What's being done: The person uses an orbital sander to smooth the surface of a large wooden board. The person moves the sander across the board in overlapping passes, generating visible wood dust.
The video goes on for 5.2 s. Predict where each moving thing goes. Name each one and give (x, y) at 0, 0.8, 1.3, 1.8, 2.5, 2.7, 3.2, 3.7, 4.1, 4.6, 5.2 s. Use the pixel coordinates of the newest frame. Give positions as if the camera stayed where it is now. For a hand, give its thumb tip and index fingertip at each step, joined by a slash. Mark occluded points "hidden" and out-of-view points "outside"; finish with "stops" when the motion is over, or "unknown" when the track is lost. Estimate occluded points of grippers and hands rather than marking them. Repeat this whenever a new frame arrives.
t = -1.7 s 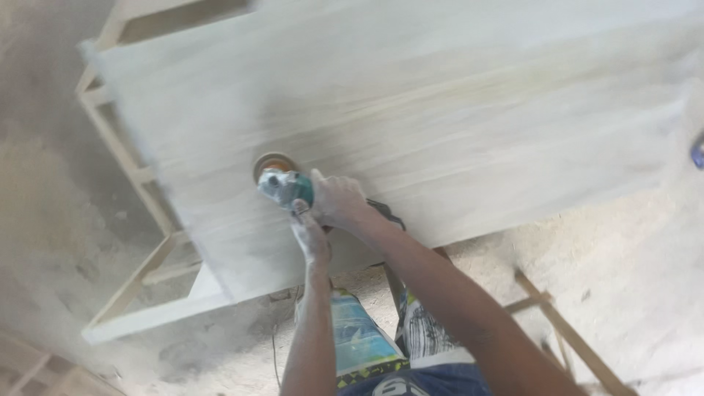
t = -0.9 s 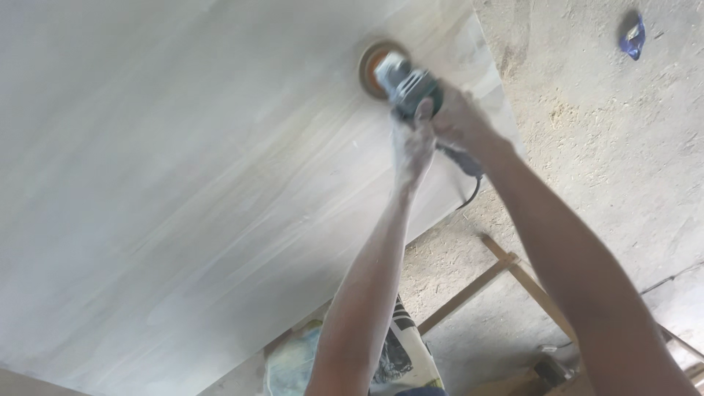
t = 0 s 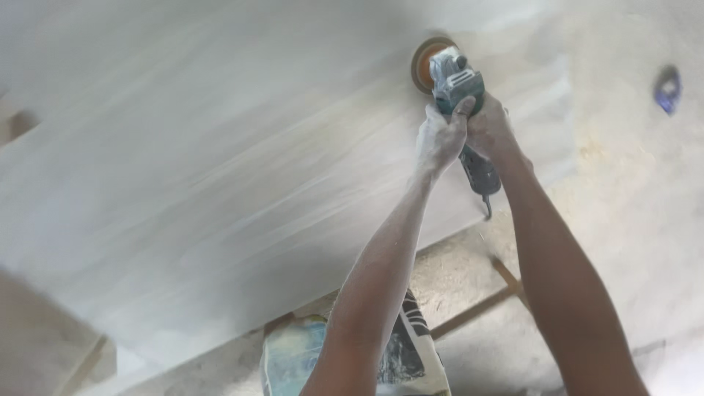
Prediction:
teal corded disc sander: (459, 95) (70, 220) (75, 216) (194, 174) (337, 141) (374, 130) (462, 104) (541, 53) (516, 72) (342, 113) (107, 211)
left hand: (469, 103)/(441, 113) (69, 229)/(104, 215) (76, 223)/(104, 207) (195, 181)/(211, 174) (339, 149)/(343, 147) (380, 138)/(378, 137) (470, 109)/(452, 116) (559, 43)/(515, 66) (534, 64)/(494, 84) (344, 120)/(338, 126) (106, 215)/(136, 206)
right hand: (445, 121)/(457, 104) (52, 254)/(83, 222) (65, 250)/(89, 220) (186, 201)/(212, 177) (334, 166)/(353, 151) (375, 151)/(391, 135) (453, 119)/(460, 104) (525, 62)/(527, 62) (499, 82)/(503, 78) (330, 141)/(346, 119) (84, 242)/(115, 215)

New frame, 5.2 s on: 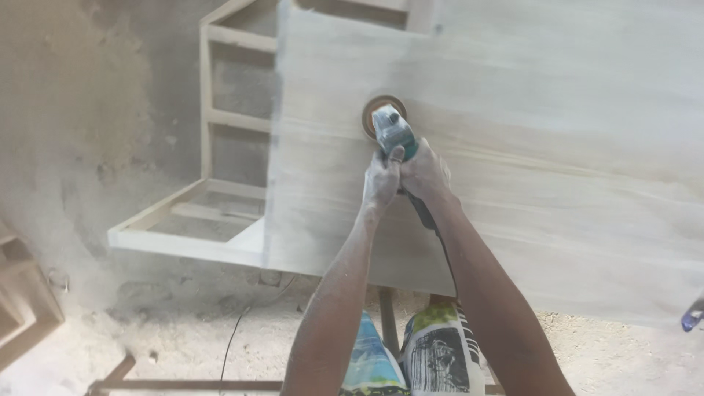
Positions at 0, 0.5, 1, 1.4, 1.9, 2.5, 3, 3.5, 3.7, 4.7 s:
teal corded disc sander: (398, 143) (322, 124) (424, 132) (469, 146) (391, 142) (541, 179) (609, 212) (663, 223) (687, 227) outside
left hand: (399, 146)/(392, 148) (317, 130)/(319, 126) (424, 139)/(416, 139) (473, 148)/(457, 147) (384, 151)/(385, 147) (547, 186)/(525, 179) (620, 220)/(588, 212) (679, 234)/(635, 220) outside/(657, 225) outside/(703, 245)
right hand: (384, 157)/(406, 151) (316, 142)/(343, 134) (418, 156)/(442, 145) (460, 165)/(481, 151) (386, 160)/(412, 151) (541, 195)/(555, 192) (606, 232)/(620, 223) (660, 240)/(667, 231) (683, 236)/(684, 227) outside

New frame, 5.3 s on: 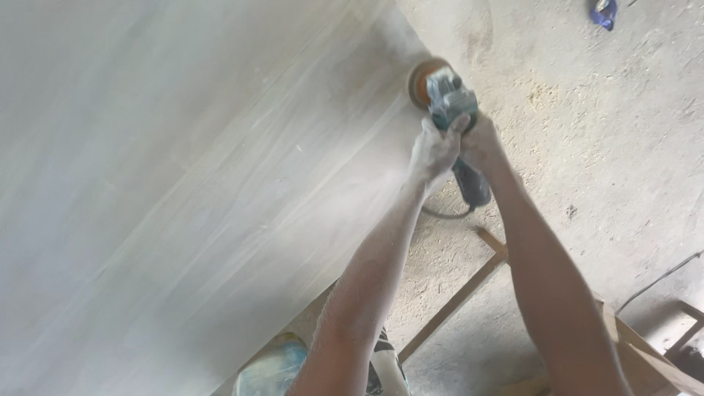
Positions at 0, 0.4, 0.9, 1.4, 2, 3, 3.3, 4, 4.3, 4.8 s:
teal corded disc sander: (455, 114) (477, 133) (285, 20) (109, 217) (222, 130) (1, 323) outside (55, 249) (110, 206) (195, 149)
left hand: (464, 114)/(441, 125) (491, 131)/(456, 134) (275, 12)/(290, 42) (110, 226)/(142, 211) (220, 136)/(231, 129) outside/(29, 306) outside (46, 250)/(86, 237) (105, 207)/(136, 204) (194, 150)/(212, 151)
right hand: (445, 126)/(452, 124) (462, 143)/(468, 138) (271, 40)/(281, 31) (100, 251)/(123, 213) (211, 157)/(236, 127) outside/(9, 319) outside (45, 277)/(68, 243) (108, 234)/(128, 203) (193, 172)/(213, 146)

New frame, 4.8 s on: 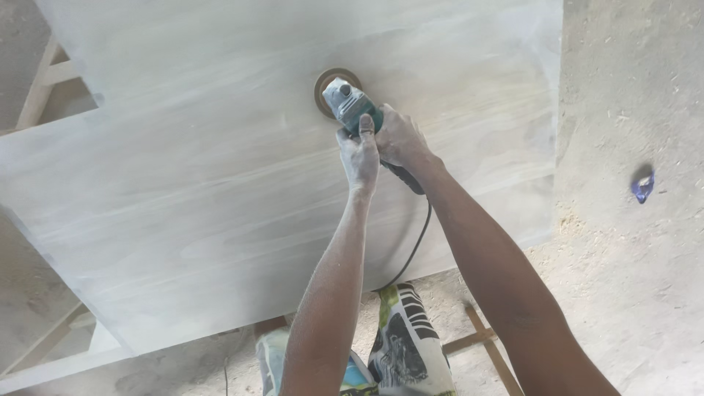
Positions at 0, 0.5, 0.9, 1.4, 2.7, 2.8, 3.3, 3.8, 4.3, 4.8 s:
teal corded disc sander: (362, 116) (437, 105) (517, 80) (521, 89) (367, 102) (332, 118) (374, 124) (419, 105) (365, 111) (316, 163)
left hand: (367, 116)/(359, 124) (447, 107)/(429, 119) (536, 75)/(499, 87) (542, 87)/(501, 101) (372, 102)/(361, 108) (333, 118)/(324, 114) (379, 126)/(368, 130) (430, 106)/(412, 109) (370, 115)/(370, 131) (317, 163)/(314, 156)
right hand: (360, 131)/(377, 121) (437, 120)/(447, 113) (503, 98)/(506, 88) (511, 104)/(513, 97) (361, 124)/(372, 115) (327, 138)/(346, 119) (372, 147)/(384, 128) (417, 125)/(425, 109) (353, 135)/(362, 118) (308, 184)/(329, 165)

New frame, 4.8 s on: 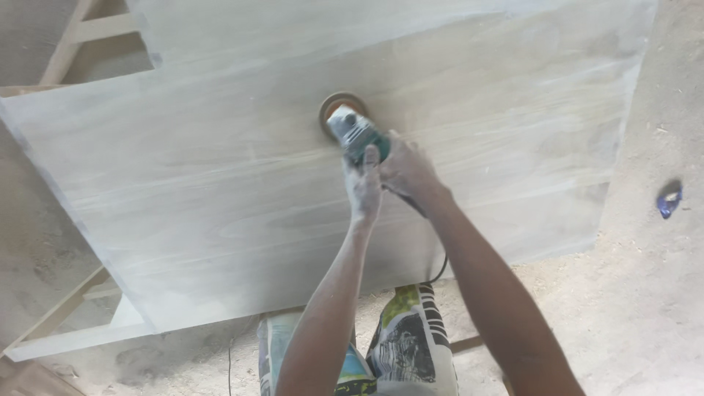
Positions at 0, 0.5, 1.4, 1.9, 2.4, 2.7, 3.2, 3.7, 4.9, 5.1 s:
teal corded disc sander: (367, 146) (480, 117) (399, 123) (374, 99) (286, 178) (405, 128) (570, 55) (387, 90) (188, 107) (224, 97)
left hand: (369, 147)/(360, 140) (497, 114)/(465, 116) (408, 126)/(397, 128) (378, 99)/(366, 108) (283, 179)/(285, 167) (412, 133)/(397, 130) (593, 48)/(547, 67) (390, 88)/(376, 104) (188, 105)/(209, 113) (227, 96)/(240, 104)
right hand: (361, 168)/(381, 150) (463, 135)/(472, 122) (395, 144)/(410, 127) (358, 114)/(366, 109) (276, 202)/(298, 175) (403, 152)/(420, 133) (558, 71)/(559, 73) (374, 108)/(383, 100) (175, 129)/(207, 114) (212, 120)/(239, 106)

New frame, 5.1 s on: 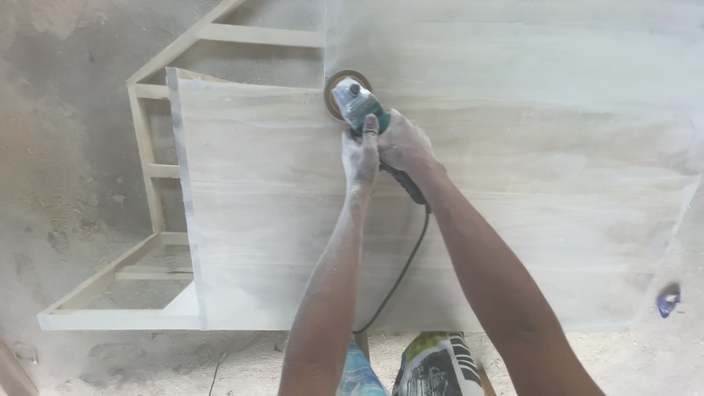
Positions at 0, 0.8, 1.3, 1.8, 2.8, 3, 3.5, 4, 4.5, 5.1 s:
teal corded disc sander: (367, 117) (303, 122) (460, 140) (544, 153) (516, 177) (569, 182) (638, 188) (678, 194) (680, 203) (689, 162)
left hand: (372, 117)/(366, 123) (303, 128)/(306, 128) (470, 142)/(450, 146) (561, 158)/(526, 154) (519, 181)/(503, 174) (576, 184)/(547, 182) (653, 194)/(608, 187) outside/(644, 192) outside/(646, 202) outside/(659, 164)
right hand: (361, 135)/(379, 128) (300, 143)/(324, 136) (457, 160)/(474, 150) (536, 170)/(538, 166) (518, 192)/(528, 186) (571, 200)/(580, 194) (639, 205)/(640, 198) (666, 201)/(660, 197) (667, 209)/(660, 209) (672, 172)/(671, 172)

